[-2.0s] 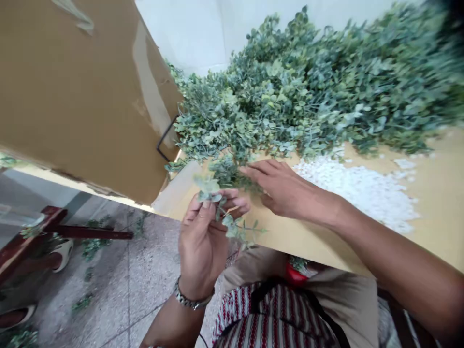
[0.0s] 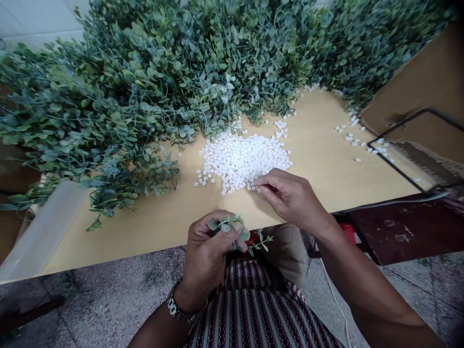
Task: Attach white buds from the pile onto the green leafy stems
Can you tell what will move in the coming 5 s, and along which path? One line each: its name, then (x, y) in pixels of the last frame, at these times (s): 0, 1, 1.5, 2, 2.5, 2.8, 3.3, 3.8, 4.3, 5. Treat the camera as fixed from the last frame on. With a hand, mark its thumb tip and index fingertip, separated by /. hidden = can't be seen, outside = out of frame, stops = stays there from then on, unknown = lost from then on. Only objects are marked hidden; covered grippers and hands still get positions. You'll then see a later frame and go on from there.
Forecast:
green leafy stem: (239, 233) (232, 233) (246, 229) (251, 229) (251, 230) (251, 230) (253, 234) (253, 235) (253, 236) (248, 227)
small white bud: hidden hidden (267, 221) (270, 231) (267, 233) (267, 233) (267, 236) hidden hidden (267, 238)
left hand: (246, 227)/(241, 225) (241, 223)/(244, 231) (257, 226)/(256, 243) (259, 234)/(252, 250) (257, 234)/(244, 249) (257, 233)/(244, 250) (259, 235)/(253, 251) (261, 235)/(258, 251) (262, 233)/(260, 250) (252, 214)/(253, 222)
right hand: (261, 189)/(254, 191) (264, 195)/(259, 201) (265, 220)/(267, 222) (268, 227)/(270, 230) (269, 230)/(267, 232) (269, 230)/(268, 231) (269, 234)/(269, 234) (266, 234)/(268, 235) (262, 233)/(265, 235) (272, 183)/(267, 185)

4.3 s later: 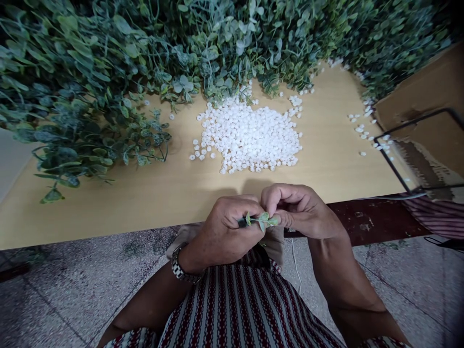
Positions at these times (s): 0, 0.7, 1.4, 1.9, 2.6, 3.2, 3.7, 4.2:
green leafy stem: (259, 222) (255, 212) (256, 215) (260, 218) (258, 218) (256, 218) (259, 214) (248, 205)
small white bud: hidden (277, 226) (274, 239) (277, 239) (275, 238) (274, 237) (275, 234) (259, 202)
small white bud: hidden hidden (280, 200) (274, 207) (272, 207) (268, 209) (267, 202) (240, 174)
left hand: (270, 220)/(267, 238) (261, 198)/(260, 207) (259, 201)/(265, 202) (266, 204)/(272, 213) (262, 202)/(268, 211) (262, 206)/(270, 211) (267, 203)/(270, 211) (237, 176)/(233, 185)
right hand: (271, 221)/(272, 222) (281, 166)/(273, 168) (280, 200)/(285, 203) (277, 209)/(277, 209) (275, 207)/(275, 207) (269, 210)/(270, 211) (268, 205)/(268, 205) (275, 205)/(276, 179)

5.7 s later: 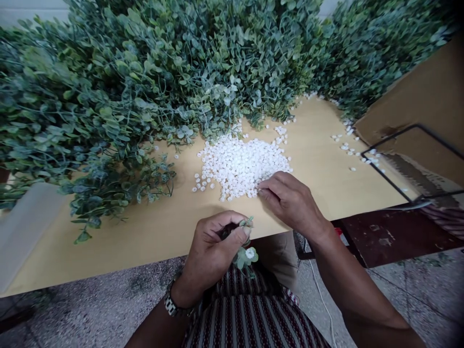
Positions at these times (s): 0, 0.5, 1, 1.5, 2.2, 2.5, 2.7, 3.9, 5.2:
green leafy stem: (244, 246) (244, 247) (256, 244) (259, 242) (262, 242) (262, 241) (261, 241) hidden hidden
small white bud: hidden (269, 201) (276, 224) (273, 227) (270, 227) (269, 228) (268, 228) hidden hidden
left hand: (250, 229)/(252, 235) (253, 227)/(260, 234) (265, 226)/(276, 236) (262, 227)/(270, 236) (257, 228)/(265, 239) stops
right hand: (264, 189)/(259, 190) (271, 201)/(271, 201) (276, 223)/(276, 223) (274, 224)/(272, 226) (271, 225)/(270, 228) (270, 226)/(268, 229) (268, 226)/(267, 228) (286, 216)/(281, 218) (170, 179)/(170, 186)

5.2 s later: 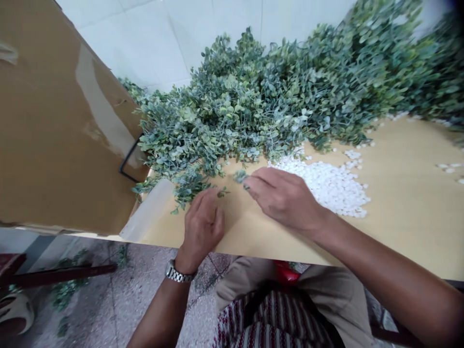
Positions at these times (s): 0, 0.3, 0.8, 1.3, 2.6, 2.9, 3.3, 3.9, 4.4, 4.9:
green leafy stem: (238, 180) (275, 206) (289, 239) (262, 229) (297, 242) (300, 245) (300, 245) (300, 249) stops
small white bud: hidden hidden hidden hidden (349, 251) (348, 253) (344, 253) (336, 251) (333, 250) (331, 250)
left hand: (219, 207)/(223, 192) (261, 223)/(271, 213) (323, 257)/(315, 239) (296, 231)/(291, 230) (340, 243)/(339, 248) (336, 246)/(336, 250) (334, 246)/(335, 250) (332, 246)/(333, 252) stops
right hand: (254, 185)/(251, 190) (293, 233)/(276, 225) (307, 294)/(290, 282) (343, 219)/(331, 219) (349, 248)/(349, 251) (349, 252)/(347, 252) (343, 252)/(343, 252) (337, 249)/(338, 252) (335, 246)/(335, 249) (333, 249)/(336, 253)

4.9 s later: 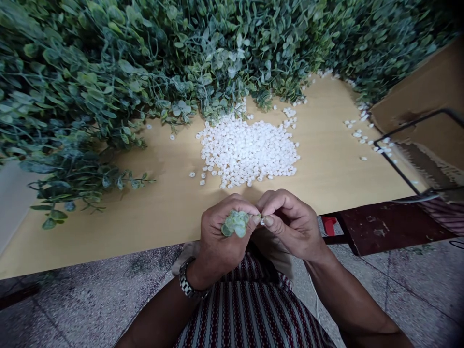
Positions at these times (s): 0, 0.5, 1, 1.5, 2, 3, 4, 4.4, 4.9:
green leafy stem: (238, 223) (238, 222) (239, 216) (250, 220) (243, 213) (252, 223) stops
small white bud: (262, 221) (262, 219) (268, 206) (272, 214) (276, 222) (282, 238) (280, 238) stops
left hand: (265, 216)/(263, 225) (266, 215)/(262, 222) (259, 221)/(252, 222) (269, 218)/(268, 222) (259, 208)/(256, 212) (271, 216)/(274, 234) (268, 217)/(268, 239) (268, 217)/(266, 241) (266, 217)/(264, 239)
right hand: (264, 219)/(267, 223) (264, 217)/(265, 218) (282, 216)/(275, 214) (275, 217)/(277, 224) (274, 176)/(269, 181) (277, 208)/(280, 210) (276, 209)/(280, 214) stops

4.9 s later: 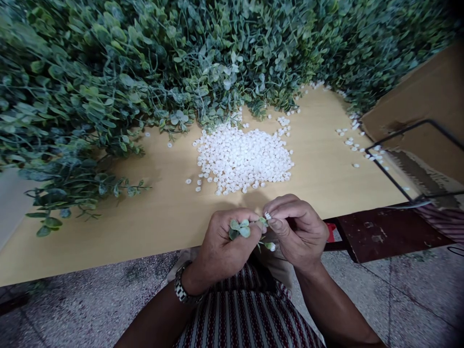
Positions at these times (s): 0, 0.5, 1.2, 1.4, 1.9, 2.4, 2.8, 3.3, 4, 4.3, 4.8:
green leafy stem: (247, 229) (247, 230) (247, 232) (250, 230) (252, 222) (259, 226) (267, 232) (272, 244) (272, 251) (273, 254) (272, 257)
small white bud: (272, 247) (273, 245) (271, 245) (273, 244) (281, 235) (281, 235) hidden hidden hidden hidden hidden
small white bud: hidden hidden hidden hidden hidden hidden (292, 205) (284, 225) (284, 235) (284, 238) (282, 242)
left hand: (260, 224)/(257, 246) (260, 224)/(255, 246) (259, 224)/(253, 246) (261, 225)/(260, 237) (266, 222)/(266, 223) (257, 226)/(260, 221) (270, 219)/(271, 230) (276, 230)/(279, 246) (273, 235)/(267, 257) (275, 237)/(266, 260) (275, 239)/(264, 262)
right hand: (269, 218)/(272, 222) (267, 222)/(266, 222) (266, 225)/(263, 223) (268, 224)/(267, 224) (291, 179)/(287, 181) (292, 182)/(289, 183) (293, 204)/(294, 204) (285, 222)/(285, 224) (286, 234)/(285, 235) (287, 237)/(285, 238) (283, 241)/(282, 242)

